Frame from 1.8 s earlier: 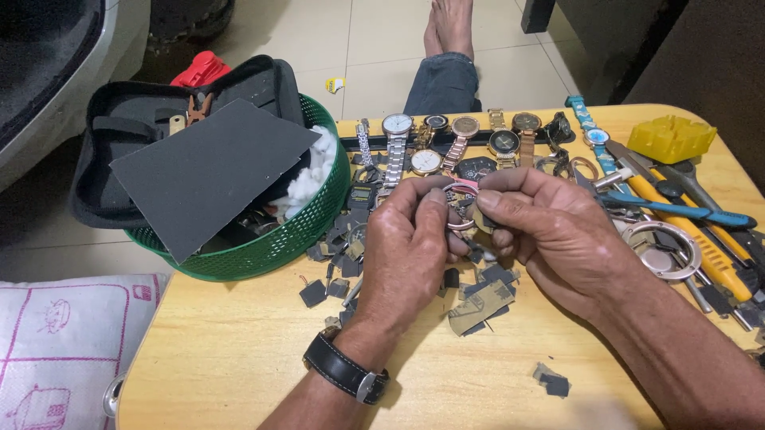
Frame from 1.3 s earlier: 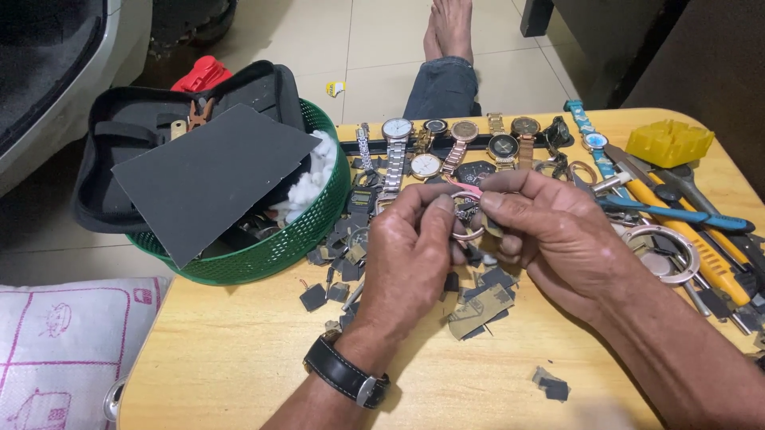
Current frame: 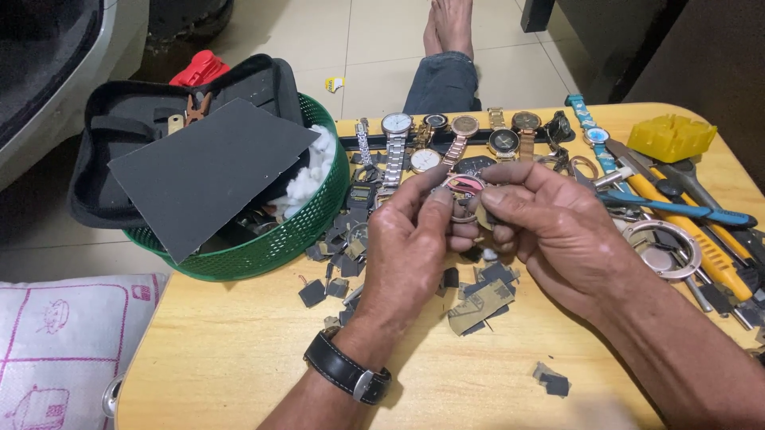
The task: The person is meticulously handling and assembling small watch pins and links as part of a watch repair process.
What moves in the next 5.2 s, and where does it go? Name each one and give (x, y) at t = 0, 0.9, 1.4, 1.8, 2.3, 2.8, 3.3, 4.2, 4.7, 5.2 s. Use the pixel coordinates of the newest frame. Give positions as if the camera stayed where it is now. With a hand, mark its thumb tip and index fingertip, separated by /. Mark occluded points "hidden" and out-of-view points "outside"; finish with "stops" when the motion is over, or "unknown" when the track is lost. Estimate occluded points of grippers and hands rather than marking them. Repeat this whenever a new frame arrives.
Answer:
rose-gold watch case: (465, 198) (468, 192) (472, 193) (478, 195) (481, 197) (491, 203) (489, 202) (474, 195) (470, 193) (510, 215)
small folded piece of sandpaper: (484, 214) (487, 211) (493, 205) (497, 201) (498, 206) (504, 189) (503, 188) (493, 199) (479, 214) (506, 179)
left hand: (446, 199)/(443, 167) (459, 201)/(446, 161) (463, 200)/(447, 164) (475, 207)/(461, 181) (465, 198)/(462, 186) (466, 199)/(464, 197) (471, 200)/(433, 147) (456, 199)/(455, 189) (459, 198)/(445, 170) (485, 222)/(484, 184)
right hand: (497, 196)/(484, 173) (497, 192)/(487, 176) (502, 190)/(489, 169) (507, 190)/(492, 166) (508, 186)/(492, 168) (516, 170)/(500, 171) (514, 173)/(498, 171) (506, 182)/(491, 171) (493, 194)/(490, 170) (522, 164)/(500, 163)

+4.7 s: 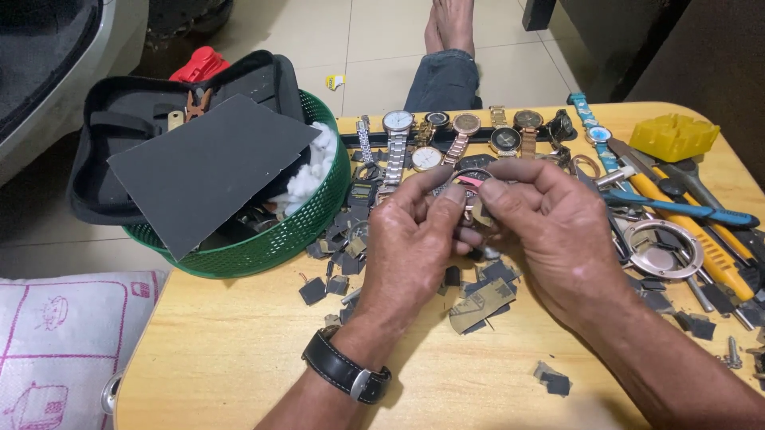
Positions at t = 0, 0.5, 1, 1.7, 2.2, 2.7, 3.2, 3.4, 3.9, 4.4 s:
rose-gold watch case: (472, 191) (513, 213) (493, 210) (458, 182) (488, 201) (458, 188) (470, 191) stops
small folded piece of sandpaper: (482, 213) (509, 177) (511, 194) (490, 198) (504, 191) (481, 209) (488, 207) (492, 206) (492, 206) (487, 193)
left hand: (461, 197)/(448, 169) (488, 221)/(487, 183) (471, 206)/(484, 181) (442, 188)/(429, 151) (471, 202)/(471, 166) (444, 186)/(434, 161) (466, 198)/(449, 161) (465, 197)/(454, 167) (470, 200)/(454, 170) (453, 197)/(447, 168)
right hand: (496, 192)/(493, 168) (525, 162)/(503, 161) (519, 176)/(493, 171) (505, 187)/(485, 159) (516, 174)/(500, 179) (496, 202)/(488, 181) (499, 197)/(495, 180) (505, 192)/(497, 177) (501, 194)/(499, 175) (495, 204)/(500, 167)

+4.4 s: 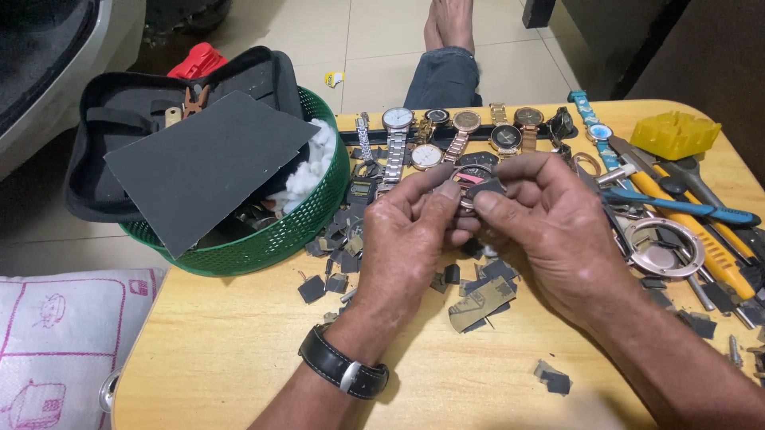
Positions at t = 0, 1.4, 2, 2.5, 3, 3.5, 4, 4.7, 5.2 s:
rose-gold watch case: (475, 189) (472, 188) (481, 190) (476, 184) (491, 191) (506, 202) (472, 183) (470, 179) (475, 184)
small folded piece of sandpaper: (486, 191) (495, 194) (508, 196) (502, 197) (505, 191) (506, 187) (495, 196) (489, 207) (496, 205)
left hand: (452, 195)/(446, 167) (459, 193)/(452, 165) (465, 197)/(460, 164) (460, 196)/(444, 167) (474, 203)/(460, 162) (481, 211)/(484, 174) (465, 193)/(456, 151) (463, 196)/(451, 156) (461, 197)/(443, 157)
right hand: (494, 203)/(499, 166) (510, 186)/(491, 162) (518, 177)/(496, 165) (518, 170)/(504, 173) (527, 160)/(509, 166) (524, 161)/(506, 179) (514, 181)/(503, 166) stops

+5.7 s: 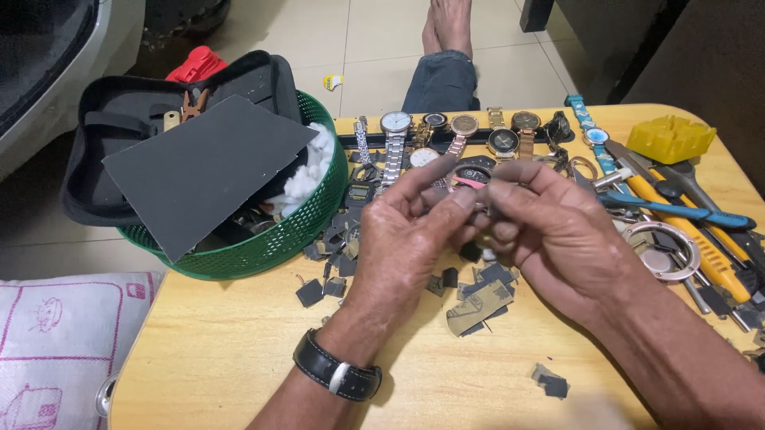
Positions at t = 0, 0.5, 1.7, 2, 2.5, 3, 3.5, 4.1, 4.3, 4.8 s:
rose-gold watch case: (471, 185) (469, 185) (470, 189) (481, 196) (483, 199) (488, 203) (480, 202) (493, 206) (476, 200) (474, 205)
small folded piece of sandpaper: (493, 209) (491, 210) (484, 214) (505, 196) (507, 200) (511, 190) (508, 196) (506, 180) (503, 195) (496, 200)
left hand: (463, 204)/(448, 155) (462, 200)/(441, 155) (445, 189)/(451, 172) (456, 196)/(469, 178) (457, 198)/(472, 177) (463, 203)/(477, 174) (456, 199)/(470, 166) (471, 205)/(488, 168) (454, 196)/(464, 159) (463, 209)/(462, 152)
right hand: (504, 189)/(495, 170) (503, 189)/(493, 174) (497, 196)/(489, 163) (515, 172)/(500, 166) (516, 176)/(497, 169) (519, 170)/(502, 175) (517, 178)/(491, 161) (522, 171)/(498, 171) (515, 184)/(492, 163) (508, 179)/(486, 190)

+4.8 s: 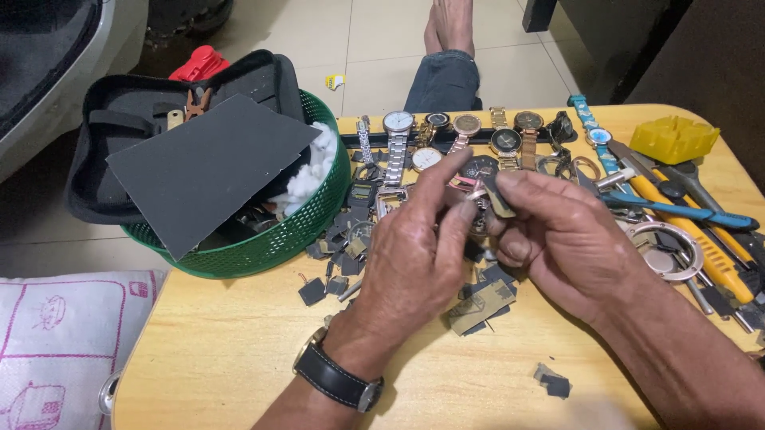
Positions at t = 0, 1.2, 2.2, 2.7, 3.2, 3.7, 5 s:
small folded piece of sandpaper: (498, 198) (498, 197) (518, 177) (482, 207) (501, 194) (495, 200) (492, 201)
left hand: (465, 207)/(465, 149) (474, 214)/(476, 163) (465, 204)/(469, 186) (464, 205)/(466, 182) (485, 221)/(482, 190) (480, 222)/(473, 183) (478, 222)/(472, 175)
right hand: (511, 177)/(488, 188) (507, 185)/(496, 166) (542, 159)/(529, 153) (497, 194)/(484, 187) (511, 180)/(500, 183) (506, 189)/(504, 175) (499, 187)/(487, 200)

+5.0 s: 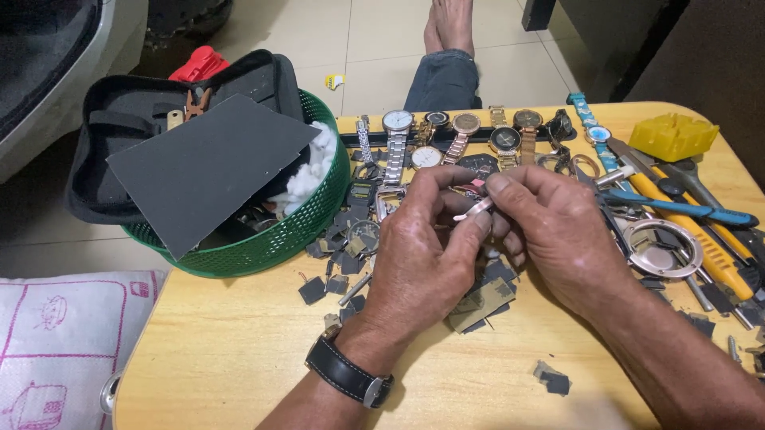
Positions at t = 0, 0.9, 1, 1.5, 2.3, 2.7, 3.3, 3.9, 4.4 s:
small folded piece of sandpaper: (493, 199) (492, 191) (497, 193) (492, 198) (495, 195) (480, 208) (480, 207) (498, 200) (502, 194)
left hand: (478, 221)/(472, 173) (484, 221)/(479, 176) (487, 226)/(489, 180) (484, 214)/(470, 169) (480, 208)/(466, 165) (457, 203)/(462, 193) (459, 206)/(457, 182) (468, 214)/(472, 190) (470, 207)/(476, 189)
right hand: (499, 185)/(487, 198) (503, 181)/(495, 193) (505, 174)/(503, 195) (501, 190)/(489, 190) (504, 177)/(495, 191) (494, 193)/(484, 212) (492, 186)/(480, 217) (505, 177)/(496, 209) (516, 178)/(495, 196)

